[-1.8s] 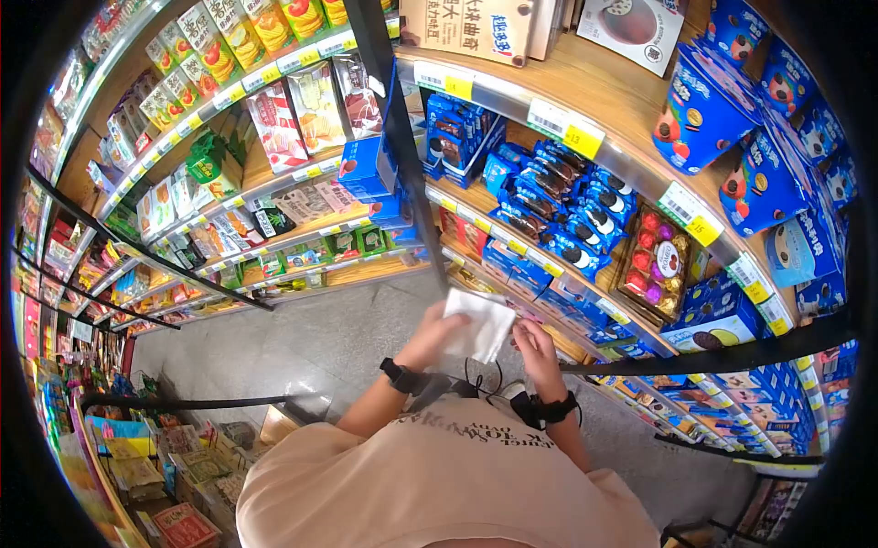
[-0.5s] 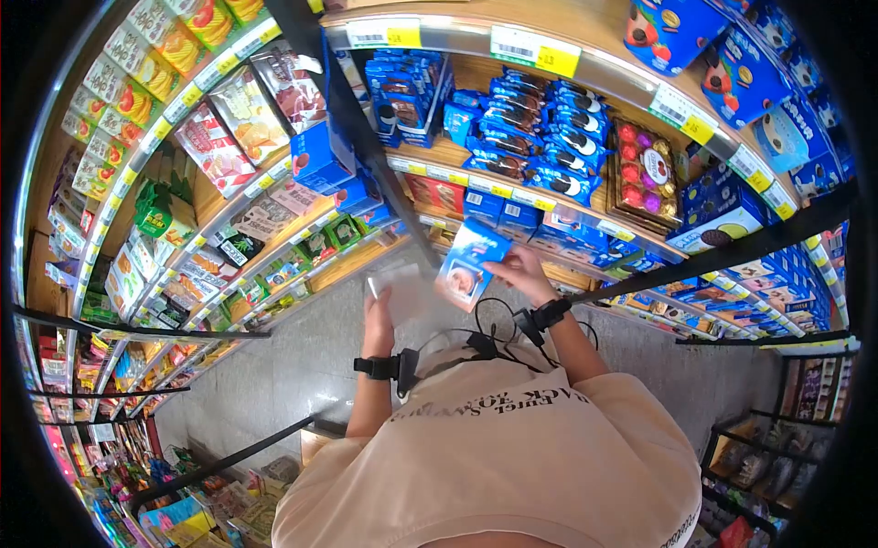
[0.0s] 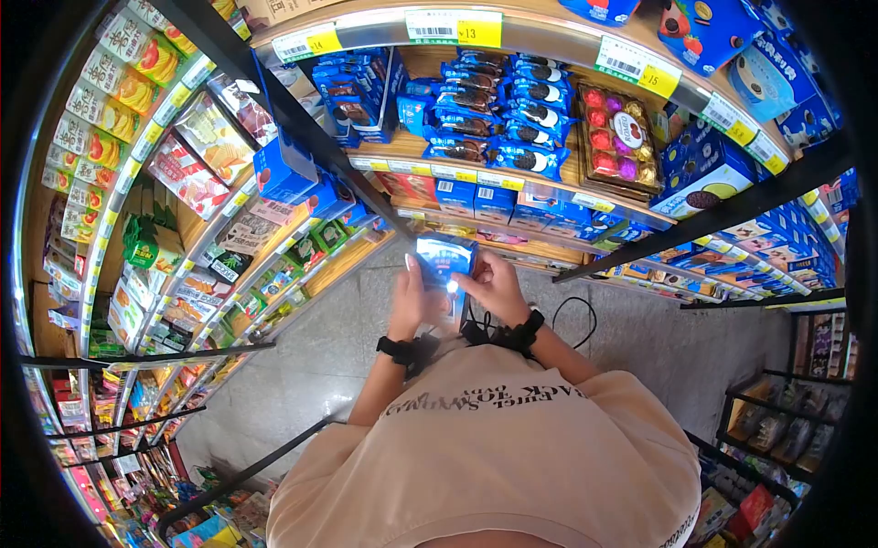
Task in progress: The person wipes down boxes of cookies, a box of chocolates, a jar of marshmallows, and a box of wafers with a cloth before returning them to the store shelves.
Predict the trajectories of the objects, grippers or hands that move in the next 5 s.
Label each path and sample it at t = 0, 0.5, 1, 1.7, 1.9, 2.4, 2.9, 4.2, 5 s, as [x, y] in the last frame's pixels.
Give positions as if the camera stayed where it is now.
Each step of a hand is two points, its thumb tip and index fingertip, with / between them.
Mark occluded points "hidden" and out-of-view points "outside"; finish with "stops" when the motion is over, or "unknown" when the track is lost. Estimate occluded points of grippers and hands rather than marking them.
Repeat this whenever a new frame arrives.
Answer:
white cloth: [436, 304] [435, 325] hidden hidden hidden hidden hidden [391, 262] [418, 275]
blue Oreo wafer box: [444, 274] [443, 278] [424, 269] [438, 287] [441, 286] [439, 280] [409, 257] [425, 257] [449, 241]
left hand: [410, 256]/[440, 272] [411, 265]/[433, 277] [387, 261]/[418, 259] [398, 262]/[425, 263] [403, 259]/[429, 264] [398, 259]/[428, 264] [364, 247]/[397, 232] [365, 259]/[395, 236] [394, 254]/[427, 233]
right hand: [457, 280]/[462, 263] [453, 277]/[457, 260] [494, 343]/[402, 337] [571, 511]/[480, 480] [556, 490]/[477, 469] [468, 426]/[373, 442] [434, 322]/[446, 250] [443, 308]/[453, 236] [445, 292]/[491, 221]

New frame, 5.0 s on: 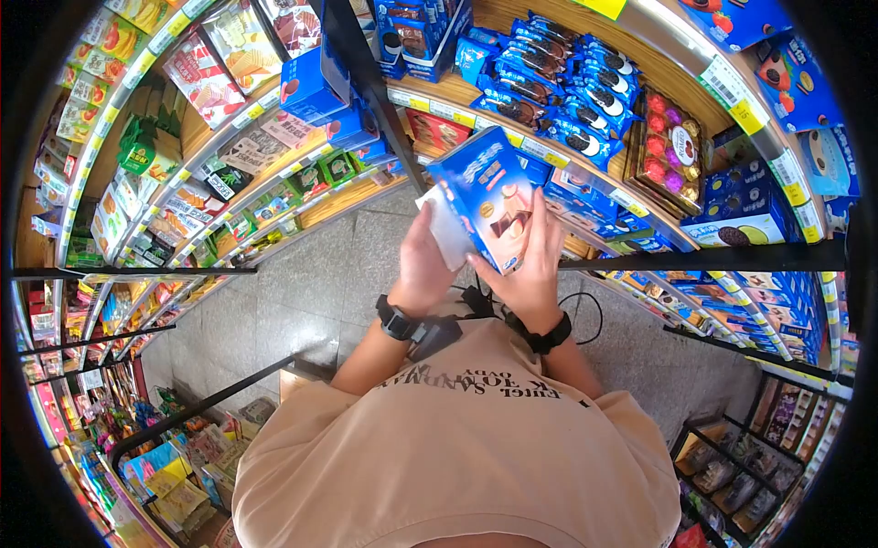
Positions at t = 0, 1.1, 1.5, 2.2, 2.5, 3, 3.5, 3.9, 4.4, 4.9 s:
white cloth: [444, 229] [437, 236] [469, 185] [416, 198] [466, 244] [412, 188] [426, 209] [430, 201] [433, 218] [458, 222]
blue Oreo wafer box: [491, 200] [467, 209] [454, 225] [477, 202] [485, 183] [469, 230] [505, 223] [519, 198] [488, 195] [514, 218]
left hand: [425, 199]/[465, 186] [411, 198]/[448, 182] [411, 196]/[452, 183] [387, 190]/[428, 168] [441, 205]/[481, 193] [388, 182]/[421, 172] [396, 189]/[429, 184] [388, 190]/[425, 174] [437, 204]/[459, 189] [487, 238]/[491, 218]
right hand: [472, 255]/[543, 192] [487, 245]/[502, 198] [485, 256]/[481, 223] [480, 257]/[477, 219] [480, 241]/[481, 199] [486, 275]/[482, 235] [510, 255]/[518, 221] [572, 238]/[542, 207] [532, 228]/[498, 215] [505, 274]/[507, 215]

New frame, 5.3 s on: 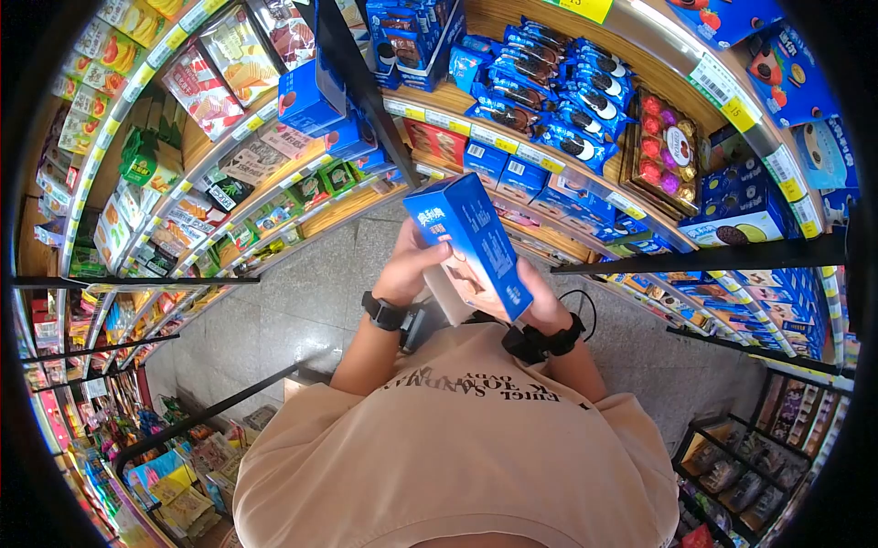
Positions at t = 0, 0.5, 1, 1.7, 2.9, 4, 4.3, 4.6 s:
white cloth: [450, 295] [505, 277] [519, 275] [499, 212] [521, 312] [544, 217] [522, 284] [519, 270]
blue Oreo wafer box: [469, 247] [461, 223] [467, 221] [448, 220] [437, 235] [477, 248] [471, 228] [497, 186]
left hand: [448, 246]/[445, 206] [451, 241]/[424, 195] [447, 239]/[428, 197] [409, 209]/[452, 195] [382, 229]/[438, 216] [452, 213]/[490, 221] [465, 221]/[479, 221] [493, 191]/[492, 175]
right hand: [519, 259]/[476, 240] [520, 247]/[521, 211] [532, 245]/[537, 204] [505, 237]/[498, 220] [501, 313]/[510, 296] [540, 205]/[542, 190] [511, 265]/[508, 267] [508, 269]/[510, 271]

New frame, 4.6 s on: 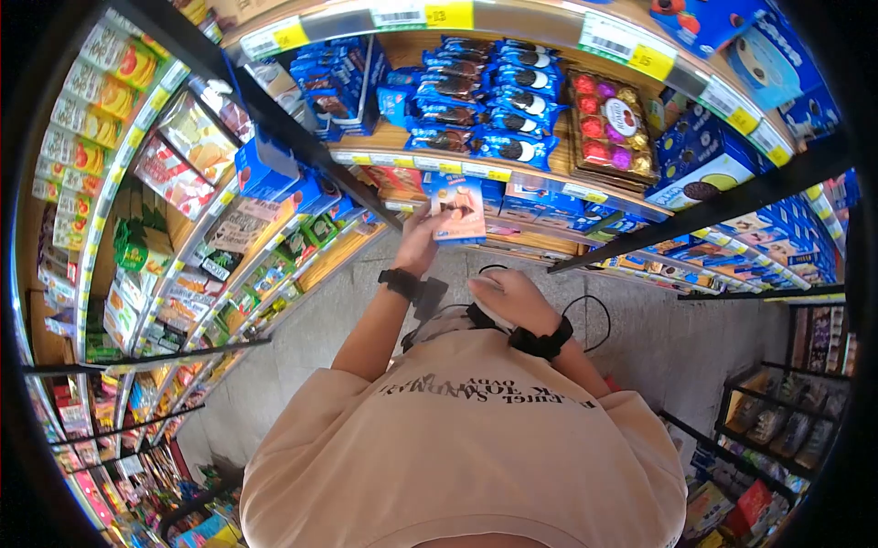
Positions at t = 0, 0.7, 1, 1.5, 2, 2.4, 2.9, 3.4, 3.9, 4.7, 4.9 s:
white cloth: [486, 285] [526, 291] [530, 295] [538, 284] [452, 281] [304, 364] [248, 413] [191, 423] [183, 439] [186, 490] [189, 498]
blue Oreo wafer box: [458, 207] [459, 198] [447, 188] [448, 189] [448, 189] [448, 189] hidden hidden hidden hidden hidden
left hand: [447, 214]/[447, 199] [448, 192]/[442, 185] [450, 188]/[414, 185] [468, 182]/[427, 185] [436, 290]/[432, 265] [277, 373]/[281, 357] [240, 420]/[243, 406] [190, 433]/[190, 425] [183, 449]/[183, 443] [187, 499]/[191, 498] [190, 506]/[193, 505]
right hand: [473, 286]/[479, 287] [515, 284]/[515, 283] [519, 288]/[517, 285] [526, 280]/[527, 281] [457, 267]/[458, 268] [315, 353]/[312, 348] [244, 407]/[241, 400] [171, 386]/[172, 385] [166, 417]/[168, 417] [160, 413]/[156, 405] [153, 403]/[150, 387]

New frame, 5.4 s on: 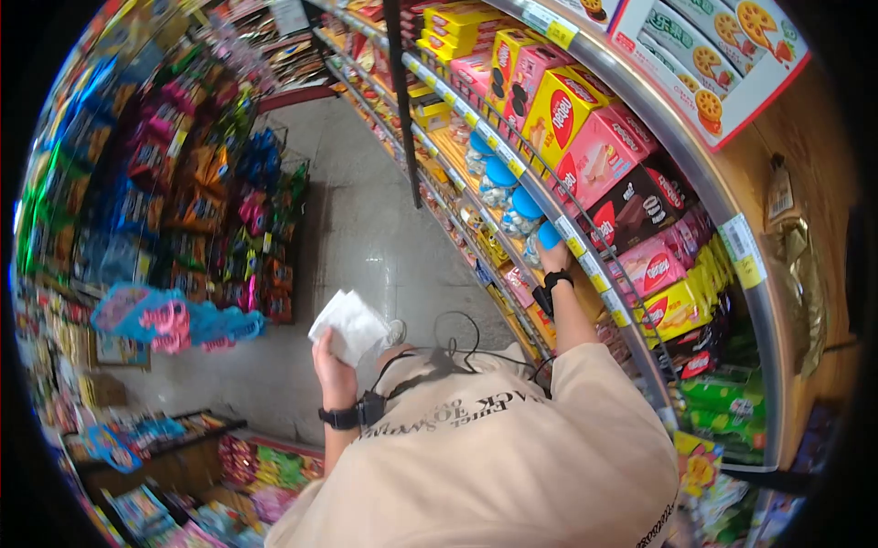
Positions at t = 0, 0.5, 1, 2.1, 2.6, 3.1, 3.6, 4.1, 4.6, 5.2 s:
white cloth: [350, 327] [339, 218] [408, 242] [444, 260] [426, 257] [520, 352] [635, 494] outside outside outside
clear marshmallow jar with blue lid: [543, 245] [543, 248] [496, 271] [412, 297] [367, 273] [436, 290] [588, 443] outside outside outside
left hand: [325, 327]/[331, 315] [319, 208]/[328, 205] [397, 226]/[411, 231] [403, 331]/[425, 272] [348, 312]/[371, 284] [424, 313]/[452, 283] [561, 474]/[612, 438] outside outside outside
right hand: [533, 239]/[548, 232] [532, 251]/[566, 237] [475, 290]/[537, 256] [378, 315]/[430, 270] [419, 279]/[453, 244] [515, 353]/[521, 345] [637, 494]/[642, 482] outside outside outside

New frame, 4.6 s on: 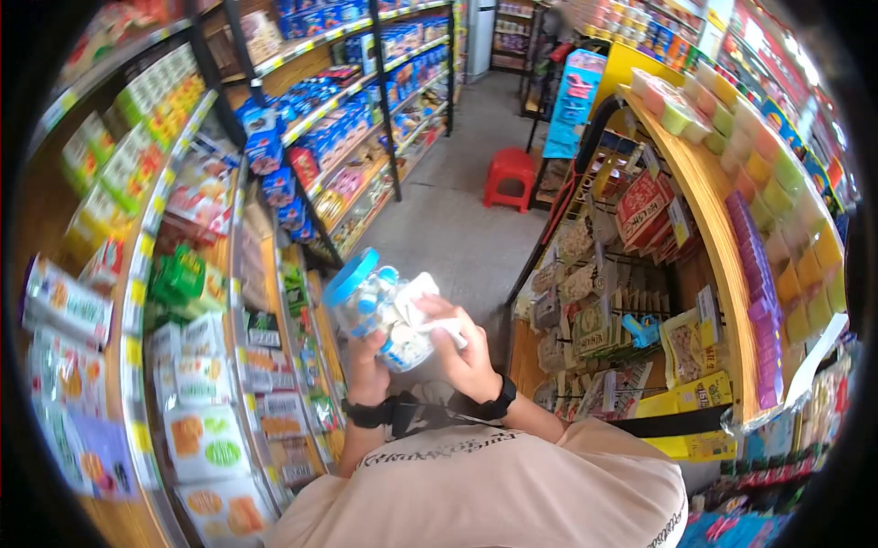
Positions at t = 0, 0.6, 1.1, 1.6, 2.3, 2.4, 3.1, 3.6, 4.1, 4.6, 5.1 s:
white cloth: [428, 308] [458, 206] [463, 97] [511, 77] [499, 83] [501, 84] [508, 173] [499, 256] [464, 278] [561, 311] [565, 349]
clear marshmallow jar with blue lid: [380, 311] [404, 203] [416, 110] [475, 77] [478, 76] [487, 77] [508, 149] [475, 232] [466, 252] [538, 256] [543, 309]
left hand: [379, 331]/[372, 296] [400, 215]/[396, 205] [408, 108]/[413, 114] [463, 73]/[475, 82] [465, 79]/[484, 77] [473, 80]/[490, 80] [484, 146]/[526, 136] [449, 219]/[510, 219] [441, 239]/[500, 255] [511, 227]/[583, 234] [527, 290]/[590, 315]
right hand: [435, 324]/[427, 321] [465, 203]/[458, 201] [466, 97]/[463, 101] [511, 78]/[513, 78] [495, 80]/[495, 80] [499, 81]/[503, 83] [507, 165]/[522, 172] [470, 258]/[490, 258] [441, 271]/[469, 288] [529, 294]/[541, 314] [545, 352]/[556, 353]

